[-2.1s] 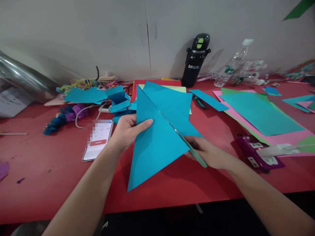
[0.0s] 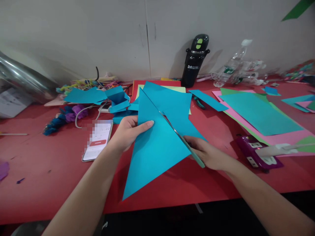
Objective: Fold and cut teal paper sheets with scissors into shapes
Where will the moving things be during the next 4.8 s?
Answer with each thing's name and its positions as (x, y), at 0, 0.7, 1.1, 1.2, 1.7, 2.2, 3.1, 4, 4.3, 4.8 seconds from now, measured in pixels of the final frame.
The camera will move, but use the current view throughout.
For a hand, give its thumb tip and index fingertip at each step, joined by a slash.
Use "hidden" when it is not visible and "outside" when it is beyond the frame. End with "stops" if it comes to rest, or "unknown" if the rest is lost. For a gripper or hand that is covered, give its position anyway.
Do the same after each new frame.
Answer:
creased teal paper sheet: (155, 146) (153, 148) (154, 149) (154, 149) (157, 151) (157, 151) (160, 155) stops
left hand: (153, 123)/(155, 122) (151, 117)/(152, 119) (154, 120)/(154, 120) (155, 121)/(155, 121) (156, 122)/(156, 123) (155, 123)/(156, 122) (160, 125)/(158, 127) (153, 116)/(153, 124) stops
right hand: (181, 145)/(179, 151) (179, 148)/(182, 153) (180, 148)/(181, 152) (180, 147)/(179, 151) (181, 146)/(173, 146) (180, 147)/(173, 146) (181, 148)/(175, 148) (180, 146)/(174, 148) (180, 146)/(175, 149) (181, 148)/(178, 151)

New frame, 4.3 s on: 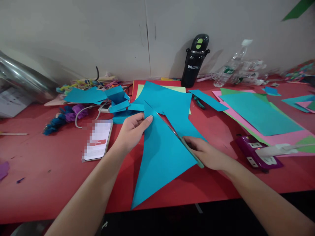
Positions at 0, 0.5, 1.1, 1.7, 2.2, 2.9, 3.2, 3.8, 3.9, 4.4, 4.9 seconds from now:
creased teal paper sheet: (160, 156) (160, 156) (159, 156) (163, 159) (162, 159) (166, 162) (166, 162) (166, 162) (166, 163) (167, 166) (167, 167)
left hand: (154, 117)/(151, 126) (154, 117)/(152, 125) (152, 117)/(147, 125) (156, 118)/(146, 129) (157, 118)/(147, 128) (160, 121)/(147, 131) (160, 121)/(148, 131) (160, 121)/(149, 132) (161, 122)/(150, 132) (161, 122)/(155, 132) (159, 121)/(151, 132)
right hand: (180, 146)/(175, 149) (181, 148)/(178, 151) (181, 147)/(175, 149) (181, 148)/(172, 145) (179, 147)/(171, 146) (181, 148)/(173, 144) (180, 147)/(172, 144) (179, 149)/(170, 144) (179, 149)/(170, 143) (180, 146)/(171, 145) (179, 147)/(175, 151)

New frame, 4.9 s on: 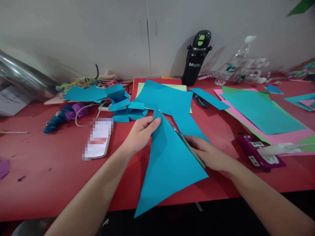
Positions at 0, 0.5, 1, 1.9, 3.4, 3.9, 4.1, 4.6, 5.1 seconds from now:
creased teal paper sheet: (168, 166) (167, 166) (168, 166) (171, 170) (170, 171) (172, 172) (169, 173) (164, 168) (165, 140)
green-handled scissors: (182, 138) (182, 138) (184, 138) (183, 138) (182, 138) (183, 139) (182, 139) (185, 135) (199, 127)
left hand: (160, 119)/(151, 131) (160, 120)/(151, 132) (160, 119)/(152, 131) (164, 122)/(156, 134) (165, 123)/(153, 134) (165, 123)/(156, 136) (166, 125)/(157, 137) (162, 122)/(154, 134) (156, 120)/(157, 118)
right hand: (180, 145)/(176, 149) (179, 145)/(174, 148) (182, 145)/(177, 146) (180, 146)/(173, 144) (179, 145)/(175, 148) (180, 146)/(173, 146) (180, 144)/(175, 146) (182, 142)/(189, 147) (185, 136)/(193, 135)

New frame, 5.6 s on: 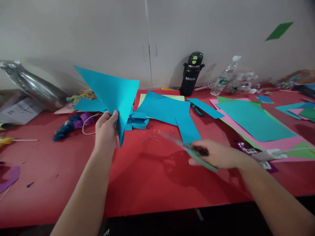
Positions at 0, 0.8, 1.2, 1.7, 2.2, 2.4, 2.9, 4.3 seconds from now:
creased teal paper sheet: (116, 97) (119, 98) (124, 100) (161, 119) (175, 122) (176, 123) (175, 127) (171, 131)
green-handled scissors: (190, 150) (174, 152) (188, 132) (190, 134) stops
teal paper strip: (188, 129) (188, 129) (190, 119) (192, 121) stops
left hand: (121, 110)/(118, 113) (121, 111)/(118, 113) (123, 112)/(123, 111) (154, 128)/(155, 122) (173, 150)/(150, 115) (172, 148)/(156, 117) (153, 127)/(155, 133) (154, 132)/(156, 126)
right hand: (191, 164)/(196, 160) (184, 155)/(185, 153) (192, 137)/(194, 134) (194, 129)/(191, 129) (186, 127)/(190, 135) (185, 128)/(192, 138) (192, 128)/(193, 142) (190, 136)/(188, 138)

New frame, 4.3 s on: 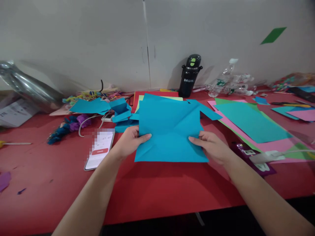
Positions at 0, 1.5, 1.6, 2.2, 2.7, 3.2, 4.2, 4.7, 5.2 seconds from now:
creased teal paper sheet: (170, 133) (164, 144) (164, 143) (174, 140) (171, 146) (177, 143) (176, 170) (177, 176) (177, 178)
left hand: (152, 135)/(155, 128) (164, 138)/(162, 126) (163, 136)/(161, 126) (128, 116)/(147, 115) (154, 138)/(156, 134) (139, 125)/(148, 126) (173, 143)/(169, 135) (167, 140)/(165, 135) (165, 138)/(164, 136)
right hand: (189, 138)/(187, 139) (176, 142)/(173, 135) (175, 146)/(171, 134) (189, 136)/(183, 136) (187, 136)/(183, 136) (193, 142)/(186, 137) (175, 138)/(172, 136) (174, 143)/(172, 140) (174, 143)/(171, 140)

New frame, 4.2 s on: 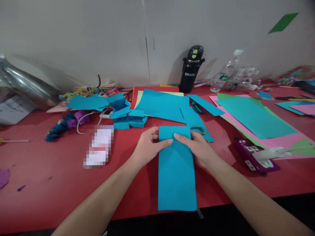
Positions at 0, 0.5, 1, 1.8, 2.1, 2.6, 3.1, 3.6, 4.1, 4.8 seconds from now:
creased teal paper sheet: (176, 167) (177, 173) (177, 175) (178, 177) (179, 178) (179, 178) (168, 173) (160, 175) (156, 177) (158, 173)
left hand: (173, 140)/(169, 132) (167, 137)/(165, 132) (165, 135)/(164, 132) (165, 135)/(165, 134) (166, 136)/(166, 134) (165, 136)/(166, 134) (157, 131)/(158, 130) (153, 130)/(154, 128) (156, 132)/(158, 131) (154, 129)/(154, 128)
right hand: (176, 135)/(172, 132) (175, 140)/(172, 137) (175, 140)/(172, 137) (175, 140)/(172, 137) (175, 140)/(172, 138) (175, 141)/(172, 138) (179, 133)/(179, 140) (176, 136)/(175, 140) (179, 134)/(182, 143) (176, 137)/(179, 147)

